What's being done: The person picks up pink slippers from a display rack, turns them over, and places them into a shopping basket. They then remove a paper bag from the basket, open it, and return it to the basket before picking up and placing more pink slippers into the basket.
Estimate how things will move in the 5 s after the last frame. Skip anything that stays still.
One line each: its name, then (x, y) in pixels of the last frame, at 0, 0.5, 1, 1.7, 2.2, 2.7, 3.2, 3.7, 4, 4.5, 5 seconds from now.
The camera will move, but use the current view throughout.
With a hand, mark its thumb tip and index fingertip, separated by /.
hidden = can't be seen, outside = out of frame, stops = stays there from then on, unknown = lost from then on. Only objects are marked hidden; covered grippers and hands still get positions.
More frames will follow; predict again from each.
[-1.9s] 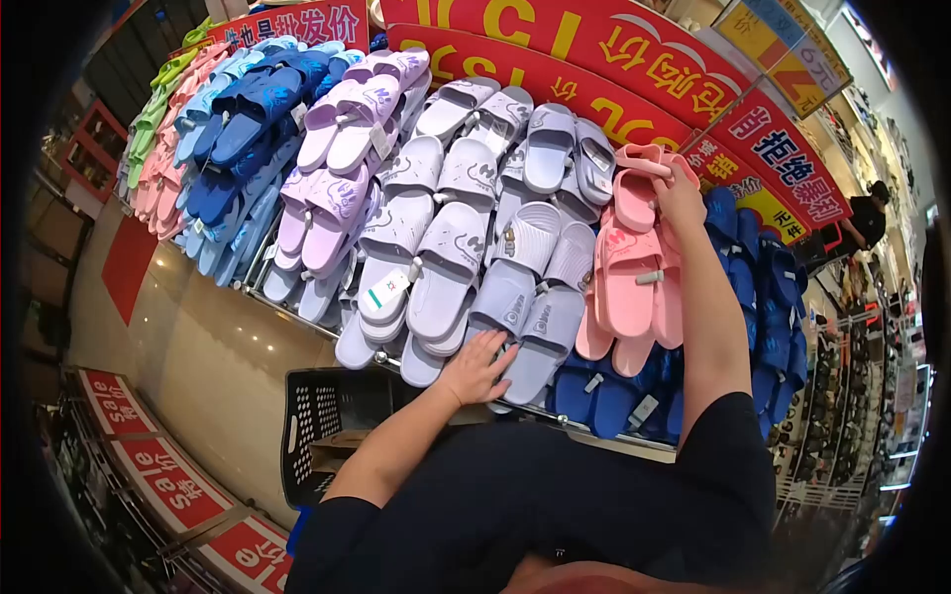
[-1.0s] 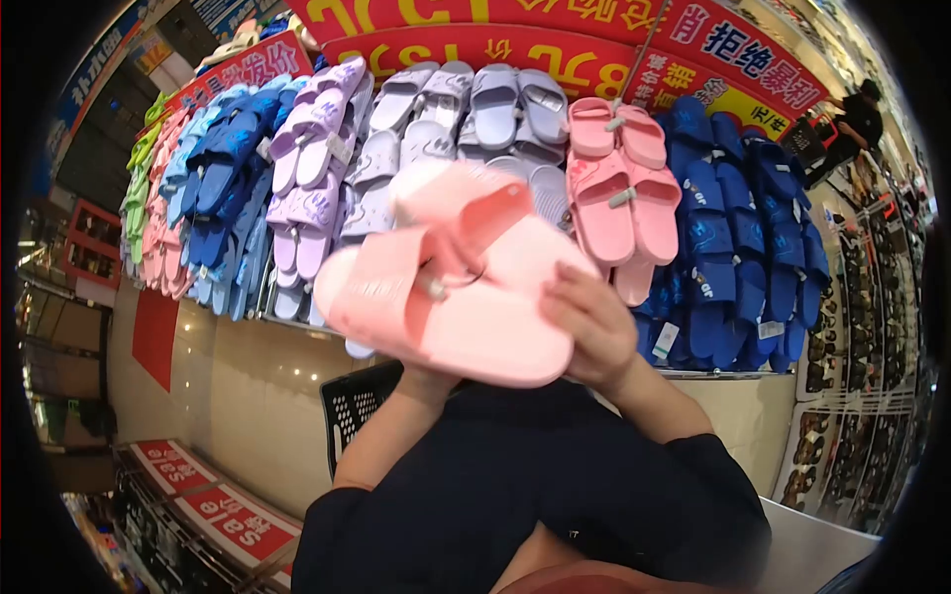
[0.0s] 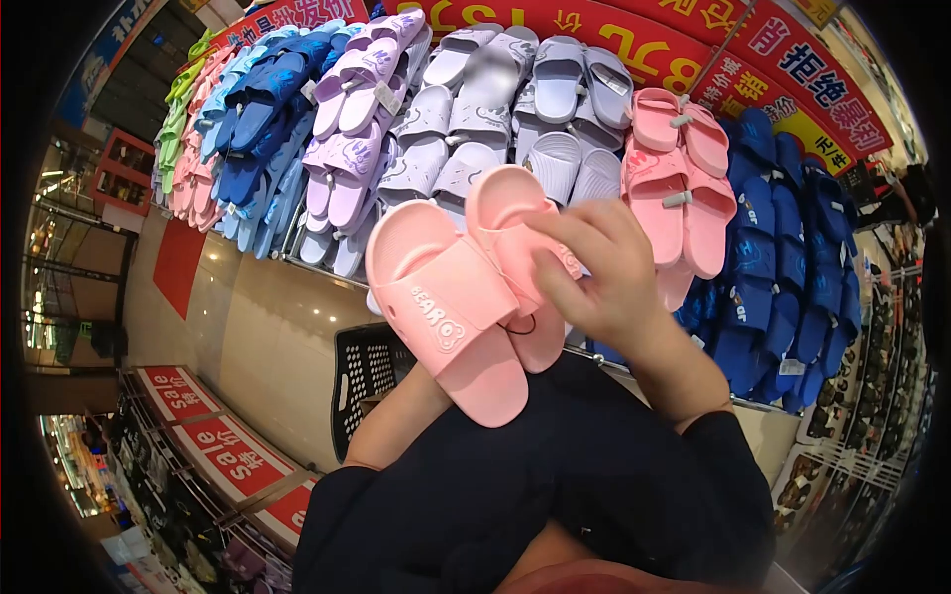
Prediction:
pale pink BEAR slipper pair: (475, 294) (477, 309) (487, 309) (506, 297) (492, 294) (482, 279) (508, 271) (486, 337) (469, 390) (399, 446) (354, 399)
left hand: (433, 252)/(476, 216) (432, 264)/(469, 229) (418, 275)/(444, 243) (441, 256)/(462, 231) (456, 261)/(475, 238) (478, 252)/(499, 232) (429, 328)/(408, 296) (447, 386)/(427, 360) (453, 433)/(438, 421) (371, 477)/(368, 471) (349, 412)/(353, 431)
right hand: (543, 251)/(541, 225) (518, 243)/(506, 229) (572, 274)/(584, 218) (604, 262)/(595, 244) (573, 308)/(575, 268) (517, 287)/(519, 257) (539, 294)/(535, 273) (527, 352)/(529, 337) (506, 392)/(504, 378) (454, 375)/(428, 364) (481, 344)/(456, 332)

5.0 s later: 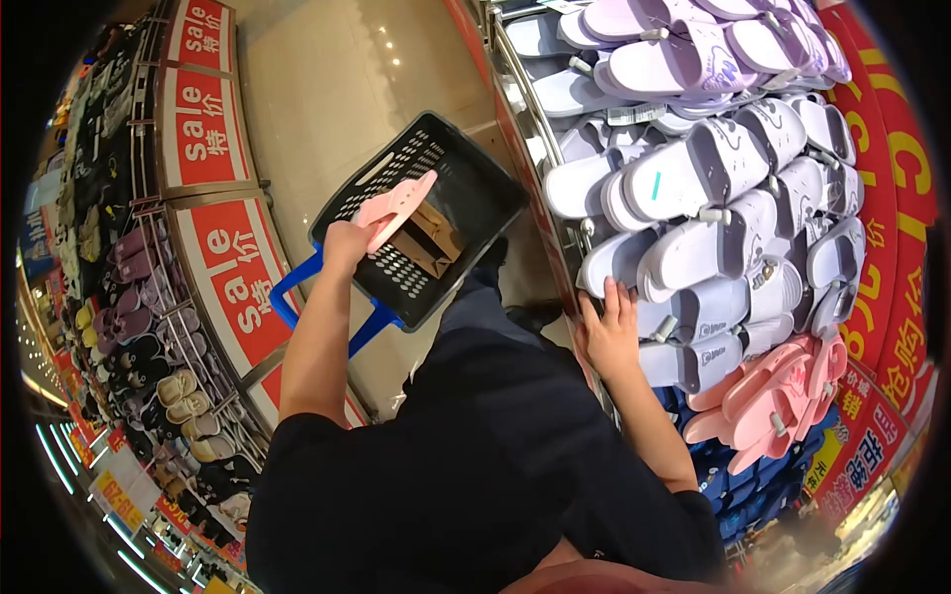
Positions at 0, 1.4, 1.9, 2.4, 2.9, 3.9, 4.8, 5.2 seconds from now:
pale pink BEAR slipper pair: (394, 208) (471, 195) stops
brown paper bag: (425, 238) (425, 238) (401, 176) (397, 205) (398, 202) (399, 215) (351, 205) (388, 457)
left hand: (380, 223)/(363, 241) (478, 226)/(474, 229) (431, 239)/(440, 215) (427, 254)/(426, 257) (429, 260)/(427, 257) (433, 253)/(426, 243) (379, 248)/(378, 230) (270, 327)/(255, 302)
right hand: (585, 323)/(584, 294) (598, 328)/(591, 303) (600, 327)/(593, 309) (601, 326)/(591, 307) (604, 328)/(590, 307) (611, 336)/(600, 321) (593, 321)/(590, 304) (592, 330)/(591, 310)

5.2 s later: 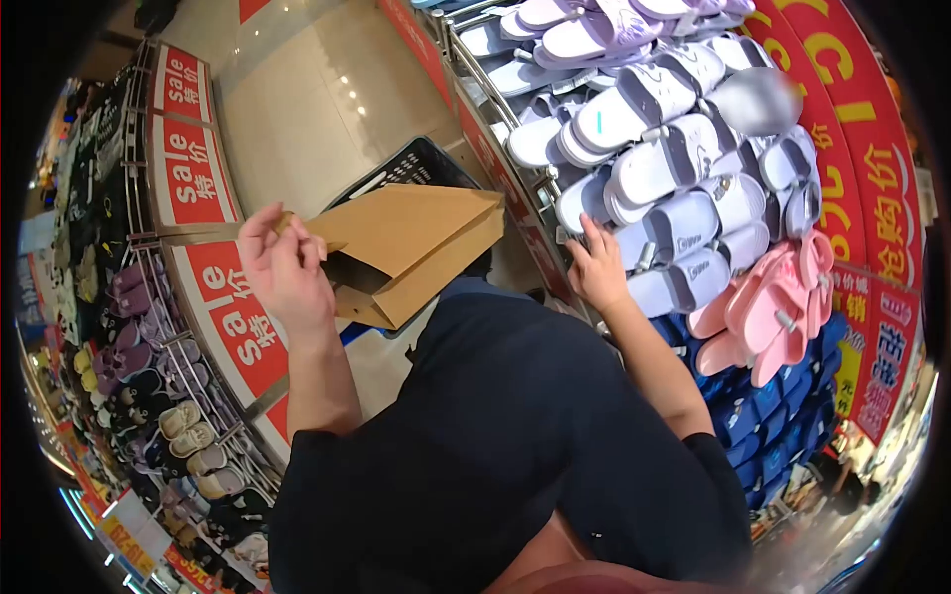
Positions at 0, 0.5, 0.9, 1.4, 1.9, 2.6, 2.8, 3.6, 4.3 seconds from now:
brown paper bag: (398, 249) (384, 309) (354, 321) (346, 264) (410, 166) (467, 137) (470, 141) (445, 155) (545, 138)
left hand: (288, 230)/(278, 203) (139, 414)/(96, 383) (129, 453)/(80, 408) (168, 303)/(154, 255) (290, 258)/(263, 255) (405, 266)/(405, 254) (410, 275)/(400, 245) (388, 274)/(383, 249) (422, 312)/(376, 232)
right hand: (578, 264)/(572, 243) (531, 269)/(543, 227) (489, 276)/(490, 242) (494, 277)/(492, 262) (535, 243)/(534, 235) (573, 236)/(568, 218) (583, 239)/(575, 221) (569, 245)/(587, 196) (575, 245)/(583, 201)

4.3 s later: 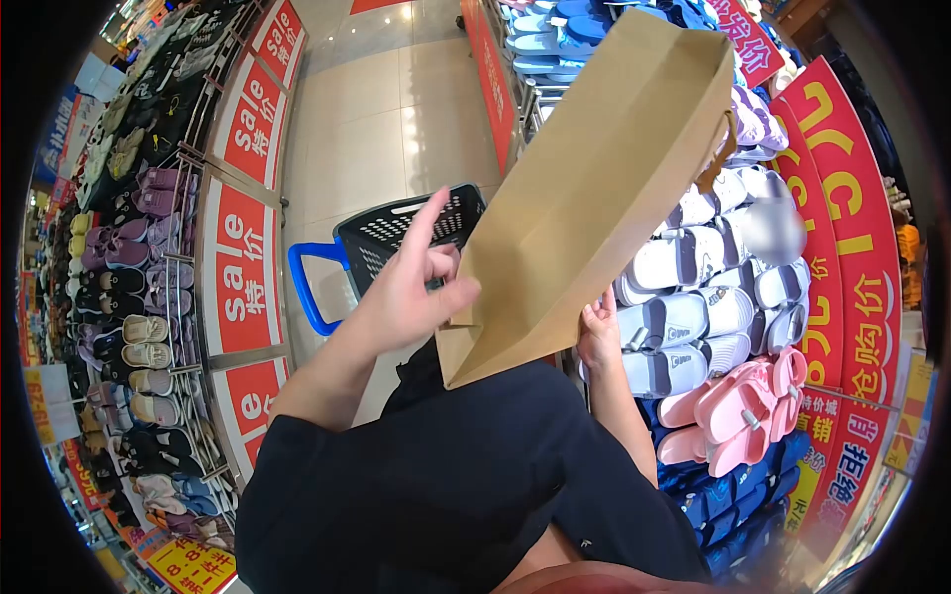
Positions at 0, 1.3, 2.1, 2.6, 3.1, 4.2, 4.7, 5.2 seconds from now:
brown paper bag: (587, 208) (544, 204) (476, 204) (411, 203) (393, 193) (431, 264) (407, 273) (409, 260)
left hand: (469, 283)/(449, 217) (489, 207)/(490, 210) (380, 217)/(374, 179) (308, 199)/(297, 175) (350, 199)/(346, 181) (391, 266)/(392, 271) (389, 266)/(388, 262) (422, 293)/(432, 285)
right hand: (583, 304)/(600, 272) (588, 315)/(604, 280) (540, 310)/(546, 279) (544, 293)/(554, 260) (578, 337)/(578, 313) (564, 350)/(568, 323) stops

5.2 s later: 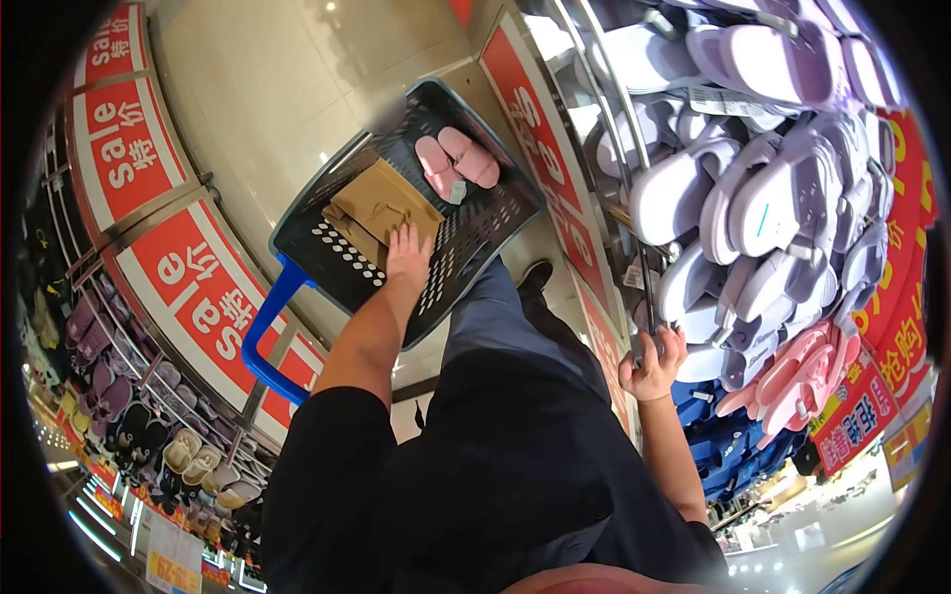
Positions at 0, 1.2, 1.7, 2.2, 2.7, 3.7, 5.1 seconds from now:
brown paper bag: (382, 212) hidden (454, 177) stops
pink Hi Bear slipper pair: (796, 379) (796, 379) (796, 379) (783, 355) (789, 369) (783, 376) (845, 451)
pink Hi Bear slipper pair: hidden hidden hidden hidden hidden (788, 410) (795, 459)
left hand: (419, 255)/(425, 234) (534, 276)/(534, 258) (478, 285)/(471, 270) (432, 326)/(431, 313) (431, 322)/(423, 299) (799, 399)/(806, 408) (849, 455)/(845, 443)
right hand: (633, 354)/(641, 332) (713, 415)/(718, 398) (843, 389)/(840, 380) (841, 341)/(842, 331) (845, 365)/(852, 357) (759, 464)/(793, 464) (798, 488)/(824, 507)

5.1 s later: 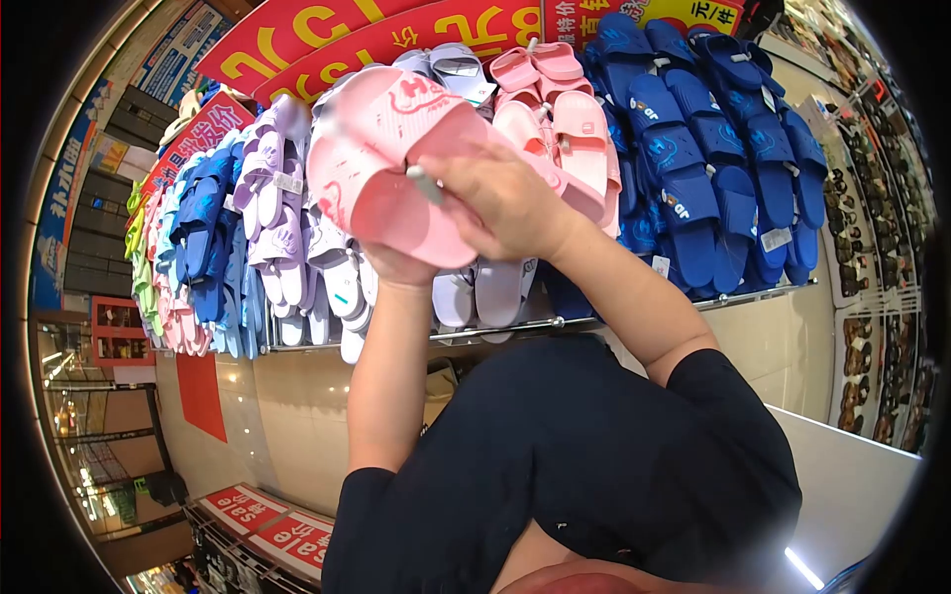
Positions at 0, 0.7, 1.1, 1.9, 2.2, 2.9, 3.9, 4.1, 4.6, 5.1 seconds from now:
pink Hi Bear slipper pair: (398, 163) (352, 211) (364, 281) (362, 339) (364, 330) (331, 338) (364, 344) (377, 364) (401, 419) (455, 417)
left hand: (352, 209)/(399, 165) (321, 232)/(341, 197) (312, 332)/(336, 279) (321, 366)/(360, 312) (320, 345)/(358, 295) (258, 342)/(273, 303) (332, 340)/(337, 306) (361, 376)/(364, 345) (414, 440)/(407, 416) (433, 430)/(428, 427)
right hand: (462, 216)/(423, 166) (541, 131)/(554, 105) (515, 132)/(534, 95) (414, 329)/(381, 287) (426, 287)/(397, 287) (462, 278)/(449, 281) (476, 326)/(438, 285) (454, 354)/(421, 322) (403, 400)/(399, 401) (455, 425)/(451, 421)

